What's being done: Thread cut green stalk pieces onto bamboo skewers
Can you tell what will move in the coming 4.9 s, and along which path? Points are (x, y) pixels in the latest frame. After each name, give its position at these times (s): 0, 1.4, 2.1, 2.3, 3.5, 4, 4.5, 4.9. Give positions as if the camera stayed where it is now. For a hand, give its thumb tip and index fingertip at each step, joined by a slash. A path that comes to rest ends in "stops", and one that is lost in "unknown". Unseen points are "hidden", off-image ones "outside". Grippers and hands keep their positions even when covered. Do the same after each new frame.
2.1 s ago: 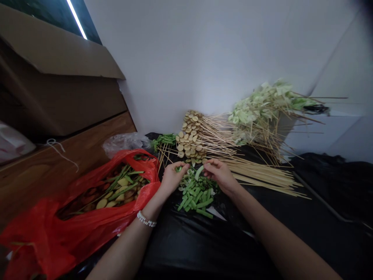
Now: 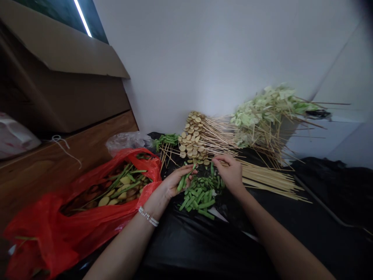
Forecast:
green stalk: (212, 168) (215, 167) (215, 190) (218, 182) (199, 173) (198, 171) (216, 165) (210, 166)
handful of green stalk pieces: (184, 180) (188, 177) (191, 173) (183, 176) (188, 173) (186, 181) (178, 167) (189, 175)
left hand: (192, 171)/(194, 166) (195, 164)/(195, 170) (193, 164)/(194, 168) (189, 163)/(190, 168) (199, 173)/(199, 175) (198, 172)/(194, 175) (191, 164)/(188, 167) (202, 174)/(201, 175)
right hand: (215, 159)/(214, 160) (206, 163)/(208, 167) (204, 163)/(198, 168) (213, 157)/(202, 160) (201, 175)/(201, 181) (201, 172)/(197, 176) (219, 155)/(216, 155) (211, 160)/(211, 162)

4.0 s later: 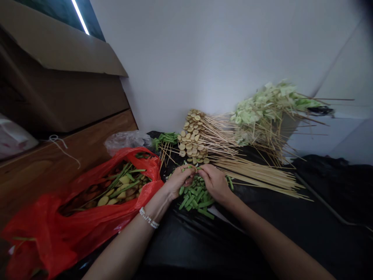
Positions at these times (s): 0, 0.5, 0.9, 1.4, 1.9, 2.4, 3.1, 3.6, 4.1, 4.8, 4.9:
green stalk: (198, 170) (216, 164) (209, 164) (198, 170) (198, 167) (212, 163) (200, 170) (195, 170) (198, 167) (203, 164) (202, 166)
handful of green stalk pieces: (185, 180) (177, 166) (188, 174) (187, 173) (184, 168) (177, 166) (178, 164) (188, 173) (185, 169) (172, 169) (177, 173)
left hand: (197, 171)/(194, 174) (191, 163)/(188, 166) (201, 173)/(201, 174) (197, 173)/(198, 174) (197, 169)/(195, 172) (188, 166)/(186, 166) (188, 164)/(187, 161) (199, 176)/(199, 178) (198, 169)/(196, 172) (176, 153)/(176, 159) (183, 157)/(183, 162)
right hand: (200, 171)/(197, 175) (218, 154)/(216, 154) (210, 159)/(211, 161) (203, 172)/(201, 171) (201, 169)/(199, 170) (219, 154)/(218, 156) (206, 163)/(208, 163) (202, 174)/(196, 172) (201, 170)/(196, 172) (204, 166)/(201, 163) (204, 167)/(200, 161)

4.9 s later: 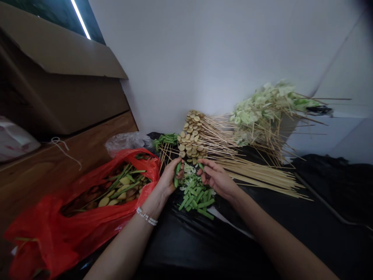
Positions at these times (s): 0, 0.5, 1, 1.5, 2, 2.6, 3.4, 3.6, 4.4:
handful of green stalk pieces: (177, 173) (185, 170) (188, 171) (178, 173) (182, 177) hidden hidden hidden hidden
left hand: (183, 157)/(183, 162) (198, 171)/(196, 170) (201, 174)/(198, 172) (183, 159)/(183, 164) (190, 164)/(192, 163) (196, 166)/(199, 168) (186, 149)/(191, 153) (171, 142)/(176, 145) (154, 163)/(157, 159)
right hand: (204, 167)/(199, 162) (201, 167)/(196, 167) (202, 168)/(201, 170) (212, 158)/(212, 163) (212, 158)/(212, 163) (210, 161)/(208, 164) (185, 200)/(183, 197) stops

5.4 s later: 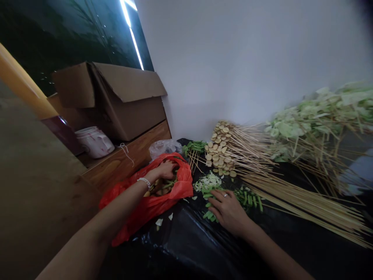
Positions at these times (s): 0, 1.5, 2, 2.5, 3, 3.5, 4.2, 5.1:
long green stalk: hidden hidden (165, 162) (164, 151) (213, 162) (237, 175) (220, 179) (223, 185)
handful of green stalks: hidden hidden hidden (155, 152) (204, 166) (218, 175) (210, 177) (210, 176)
right hand: (211, 207)/(207, 202) (211, 207)/(208, 202) (211, 207)/(208, 202) (210, 206)/(207, 202) (233, 177)/(228, 176) (241, 173)/(235, 170) (228, 188)/(229, 188) (227, 187)/(224, 190)

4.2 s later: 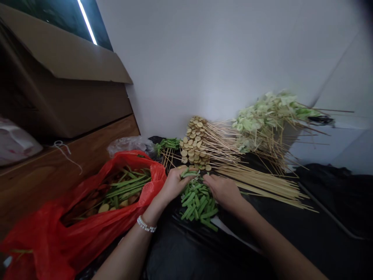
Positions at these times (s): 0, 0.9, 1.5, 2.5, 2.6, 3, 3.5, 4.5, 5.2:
long green stalk: (197, 175) (201, 180) (202, 180) (200, 174) (202, 173) (203, 166) (226, 164) (207, 181) (201, 181)
handful of green stalks: (186, 175) (186, 173) (193, 181) (182, 168) (184, 170) (189, 172) (181, 167) (194, 182) (188, 175)
left hand: (195, 176)/(198, 172) (200, 177)/(199, 183) (196, 182)/(205, 178) (191, 170)/(193, 176) (192, 169)/(195, 175) (195, 172)/(198, 176) (191, 170)/(191, 164) (194, 182)/(202, 177) (196, 179)/(196, 184)
right hand: (205, 183)/(206, 183) (204, 182)/(201, 186) (206, 181)/(204, 180) (206, 179)/(203, 174) (207, 178)/(205, 176) (207, 174)/(203, 175) (224, 160)/(226, 161) (207, 179)/(202, 175) (203, 184)/(199, 181)

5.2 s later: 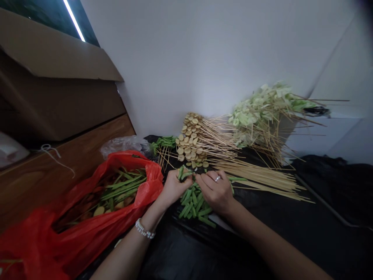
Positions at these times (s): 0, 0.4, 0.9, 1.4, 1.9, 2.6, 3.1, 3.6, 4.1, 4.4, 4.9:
long green stalk: (197, 178) (196, 171) (200, 169) (198, 182) (197, 180) (202, 166) (198, 173) (198, 183) stops
handful of green stalks: (184, 173) (178, 168) (179, 169) (189, 182) (186, 179) (184, 174) (180, 172) (191, 182) (188, 179) stops
left hand: (192, 177)/(193, 182) (188, 170)/(190, 173) (183, 169)/(188, 166) (191, 182)/(198, 176) (193, 180)/(197, 183) (194, 176)/(194, 169) (190, 172)/(192, 167) (191, 183)/(200, 181) (192, 181)/(197, 186) stops
right hand: (199, 181)/(195, 178) (201, 174)/(198, 175) (205, 174)/(201, 174) (202, 180)/(201, 181) (200, 179)/(198, 184) (205, 170)/(200, 168) (203, 175)/(201, 177) (202, 180)/(201, 179) (202, 181)/(200, 183) (202, 181)/(198, 184) (200, 180)/(199, 188)

